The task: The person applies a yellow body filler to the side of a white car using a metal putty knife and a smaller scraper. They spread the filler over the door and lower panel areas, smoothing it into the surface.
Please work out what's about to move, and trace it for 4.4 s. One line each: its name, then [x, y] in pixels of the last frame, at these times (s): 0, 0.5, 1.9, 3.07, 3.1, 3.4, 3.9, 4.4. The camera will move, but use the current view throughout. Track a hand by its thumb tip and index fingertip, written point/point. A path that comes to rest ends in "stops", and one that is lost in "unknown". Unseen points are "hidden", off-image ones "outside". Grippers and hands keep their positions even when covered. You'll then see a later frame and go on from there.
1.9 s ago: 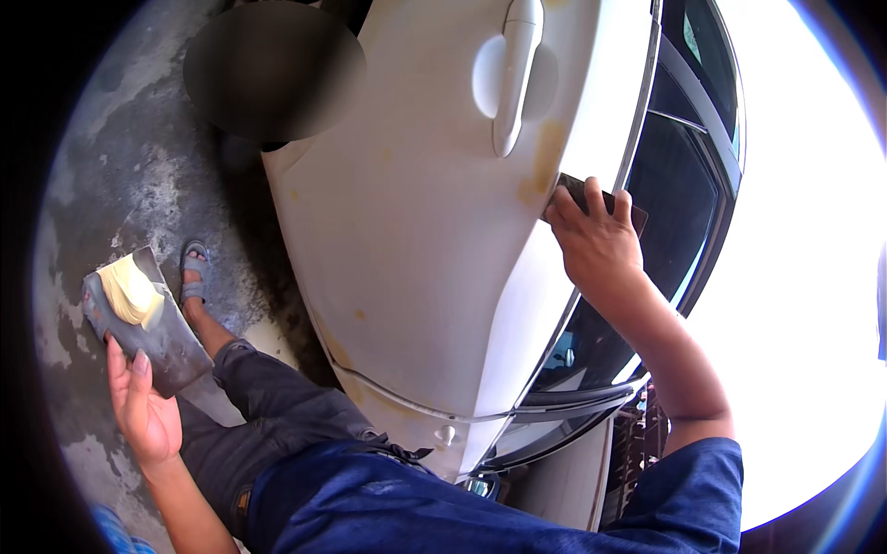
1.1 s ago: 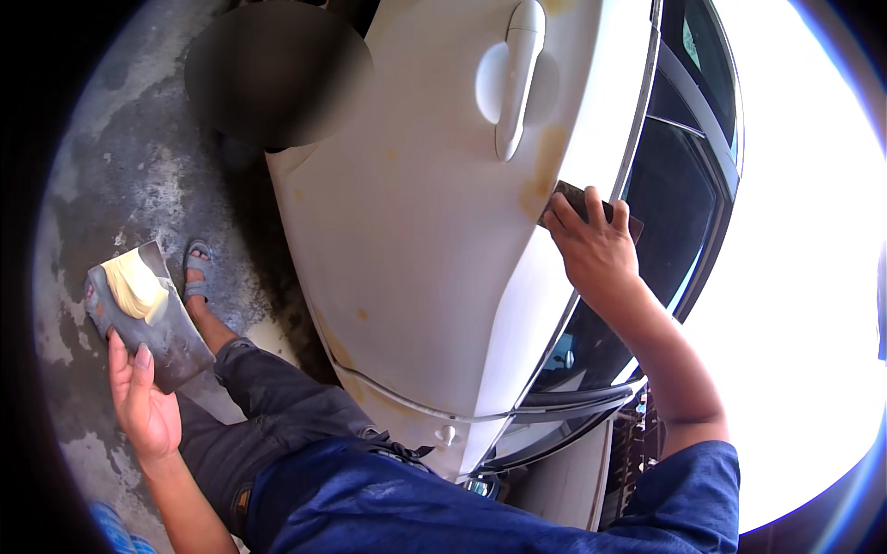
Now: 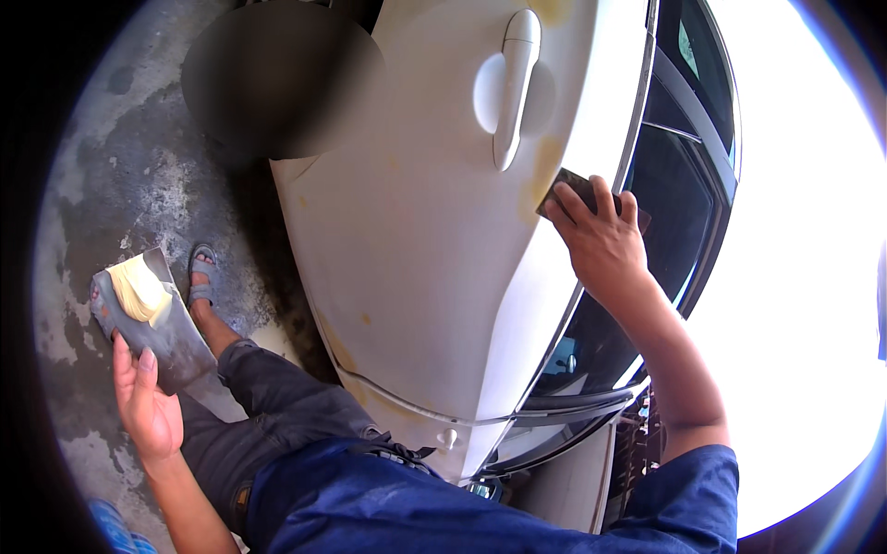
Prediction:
metal putty knife with mound of yellow filler: [154, 320] [171, 311] [232, 261] [236, 295] stops
small dark metal scraper: [592, 204] [583, 195] [568, 210] [577, 159] [578, 160] [579, 155] [589, 149] [621, 174]
left hand: [141, 357]/[135, 310] [155, 345]/[147, 291] [227, 342]/[212, 273] [227, 346]/[217, 292] [228, 346]/[218, 291] [225, 345]/[216, 288] stops
right hand: [580, 233]/[554, 204] [574, 220]/[543, 195] [566, 239]/[542, 206] [571, 189]/[543, 150] [571, 191]/[543, 152] [573, 185]/[545, 145] [581, 178]/[552, 146] [609, 200]/[579, 169]

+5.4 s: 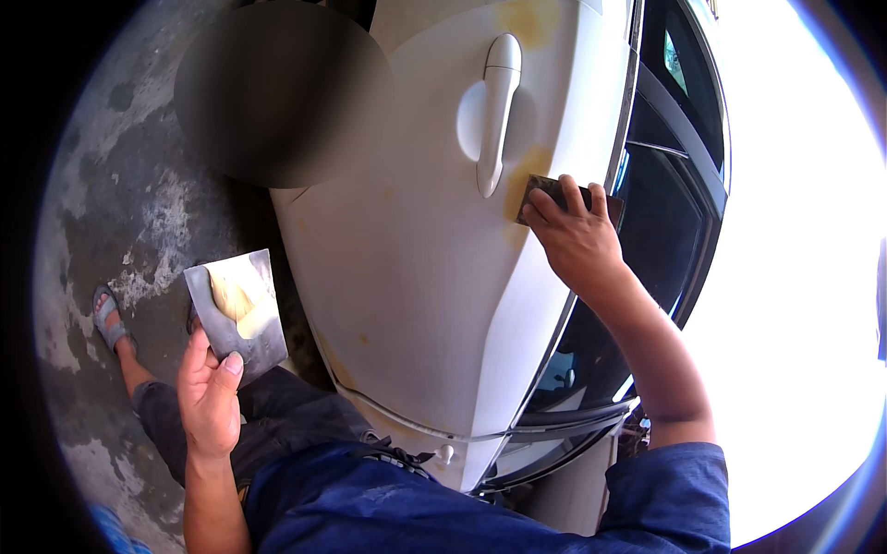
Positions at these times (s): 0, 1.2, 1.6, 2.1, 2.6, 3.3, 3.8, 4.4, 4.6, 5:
metal putty knife with mound of yellow filler: [238, 314] [311, 324] [302, 325] [284, 322] [279, 324] [275, 325] [339, 324] [298, 322] stops
small dark metal scraper: [570, 206] [549, 222] [560, 239] [549, 237] [572, 250] [562, 240] [405, 382] [546, 197] [548, 197] [580, 231]
left hand: [232, 363]/[223, 305] [301, 371]/[286, 298] [292, 369]/[277, 298] [275, 370]/[265, 303] [271, 373]/[264, 307] [266, 370]/[256, 303] [335, 371]/[330, 302] [291, 368]/[283, 301] stops
right hand: [552, 228]/[533, 205] [535, 248]/[512, 224] [546, 264]/[525, 240] [534, 262]/[516, 239] [553, 275]/[533, 251] [545, 262]/[527, 240] [430, 444]/[408, 402] [533, 223]/[511, 197] [533, 221]/[515, 197] [566, 256]/[545, 227]

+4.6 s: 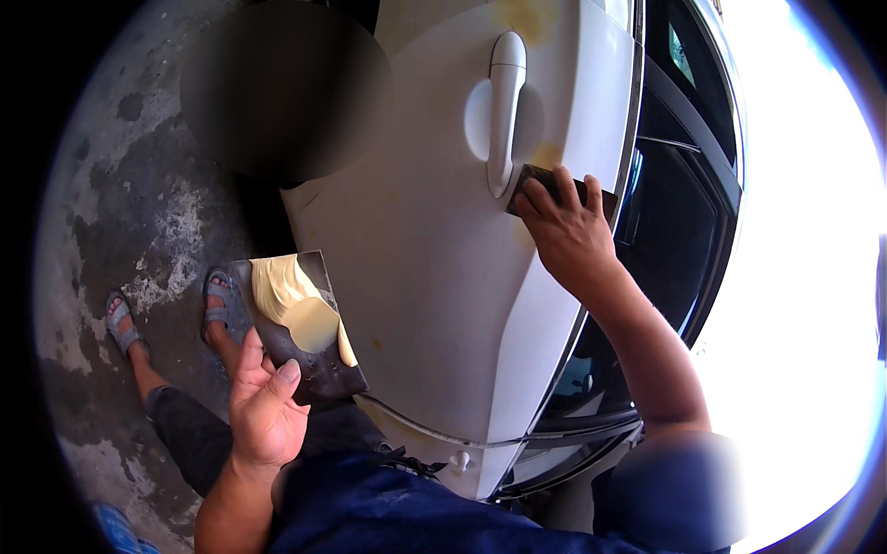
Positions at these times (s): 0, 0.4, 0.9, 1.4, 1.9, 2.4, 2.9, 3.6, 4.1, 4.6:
metal putty knife with mound of yellow filler: [299, 325] [302, 323] [330, 319] [318, 319] [314, 318] [336, 321] [325, 328] [344, 326] [316, 322] [308, 322]
small dark metal scraper: [559, 195] [592, 229] [468, 305] [574, 162] [615, 196] [468, 322] [565, 193] [423, 378] [577, 192] [564, 168]
left hand: [292, 370]/[285, 304] [291, 366]/[285, 301] [323, 368]/[315, 293] [308, 367]/[297, 292] [305, 365]/[297, 293] [325, 375]/[309, 287] [315, 373]/[310, 308] [339, 374]/[330, 297] [309, 375]/[296, 299] [301, 374]/[289, 300]
right hand: [544, 220]/[524, 196] [579, 255]/[557, 226] [484, 347]/[460, 314] [574, 188]/[542, 155] [603, 224]/[576, 191] [487, 363]/[463, 330] [549, 217]/[530, 192] [461, 435]/[427, 388] [585, 207]/[580, 182] [582, 170]/[581, 153]

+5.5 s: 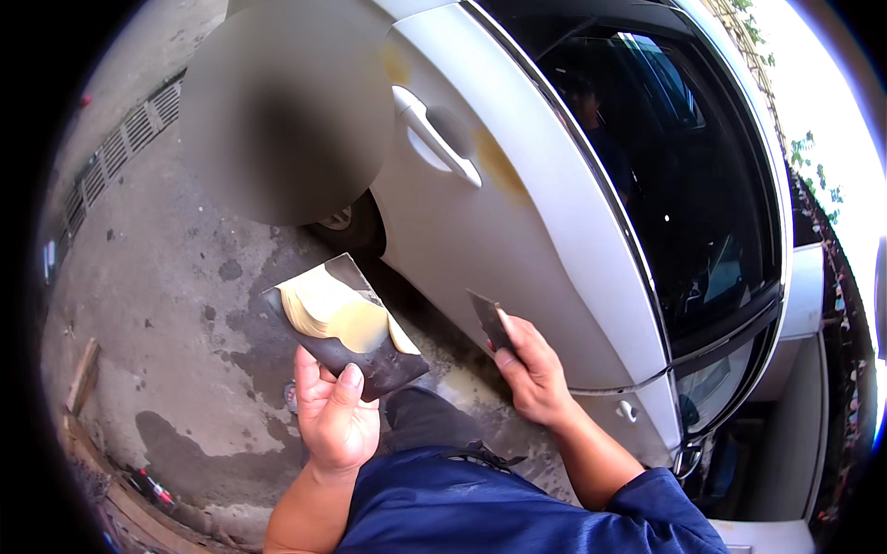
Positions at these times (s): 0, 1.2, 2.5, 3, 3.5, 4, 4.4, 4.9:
metal putty knife with mound of yellow filler: [346, 325] [536, 507] [550, 461] [514, 411] [507, 415] [499, 421] [491, 412] [482, 406]
small dark metal scraper: [493, 325] [582, 500] [574, 494] [585, 422] [551, 424] [513, 404] [503, 396] [493, 390]
left hand: [354, 374]/[324, 311] [528, 510]/[540, 487] [546, 470]/[552, 452] [510, 414]/[514, 402] [502, 415]/[508, 408] [496, 423]/[502, 413] [487, 416]/[492, 405] [482, 408]/[485, 396]
right hand: [501, 357]/[493, 318] [569, 524]/[588, 513] [572, 498]/[574, 487] [573, 426]/[588, 419] [552, 432]/[554, 414] [588, 389]/[611, 398] [557, 391]/[578, 398] [534, 388]/[550, 397]

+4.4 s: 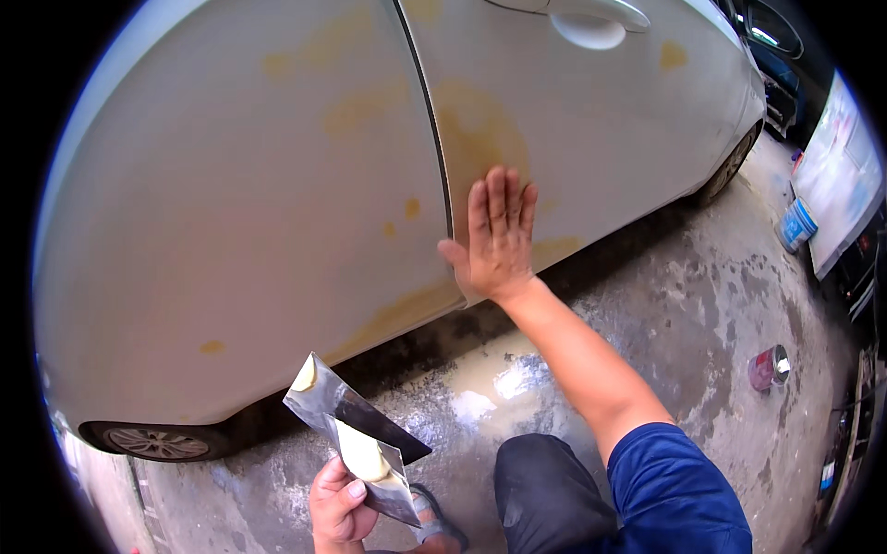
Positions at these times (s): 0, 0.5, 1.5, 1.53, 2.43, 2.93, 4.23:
metal putty knife with mound of yellow filler: [373, 467] [377, 459] [467, 452] [471, 453] [411, 388] [392, 395] [380, 400]
small dark metal scraper: [353, 410] [364, 409] [464, 391] [467, 392] [480, 386] [514, 141] [492, 248]
left hand: [361, 489]/[360, 449] [366, 468]/[364, 435] [447, 466]/[458, 435] [450, 466]/[460, 434] [417, 439]/[398, 396] [404, 437]/[384, 394] [390, 440]/[366, 399]
right hand: [446, 235]/[487, 174] [471, 280]/[518, 246] [503, 397]/[450, 400] [507, 393]/[454, 393] [493, 417]/[482, 384] [505, 186]/[501, 124] [483, 281]/[478, 239]

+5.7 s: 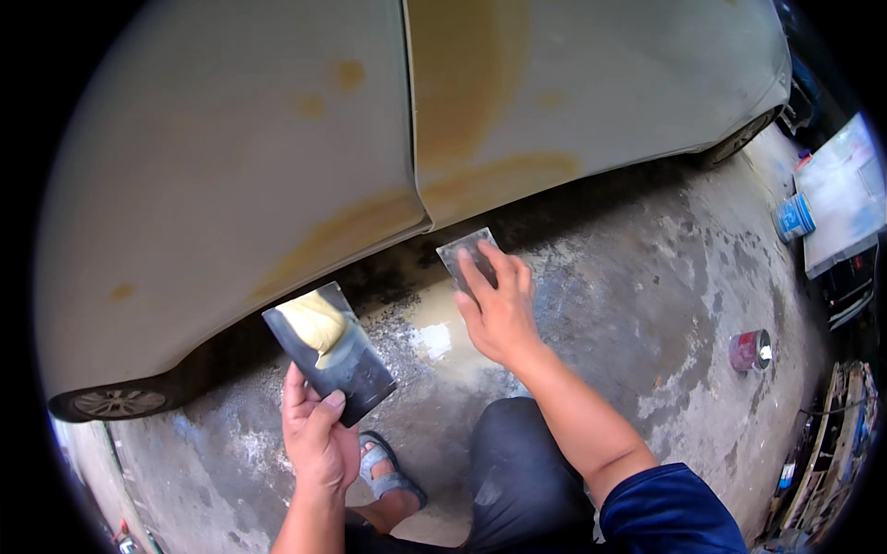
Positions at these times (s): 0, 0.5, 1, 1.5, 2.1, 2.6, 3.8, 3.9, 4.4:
metal putty knife with mound of yellow filler: [330, 352] [358, 327] [324, 346] [315, 352] [320, 354] [356, 357] [277, 333] stops
small dark metal scraper: [473, 266] [422, 344] [477, 161] [469, 210] [480, 233] [424, 387] [482, 93] [476, 110] [516, 13]
left hand: [341, 398]/[313, 343] [365, 389]/[342, 332] [339, 410]/[311, 349] [331, 411]/[299, 356] [332, 408]/[300, 353] [356, 405]/[333, 348] [294, 382]/[257, 331] stops
right hand: [466, 300]/[464, 258] [440, 381]/[421, 342] [465, 205]/[457, 154] [462, 242]/[452, 202] [473, 258]/[464, 225] [446, 432]/[419, 391] [472, 154]/[470, 82] [460, 159]/[453, 95] [499, 84]/outside

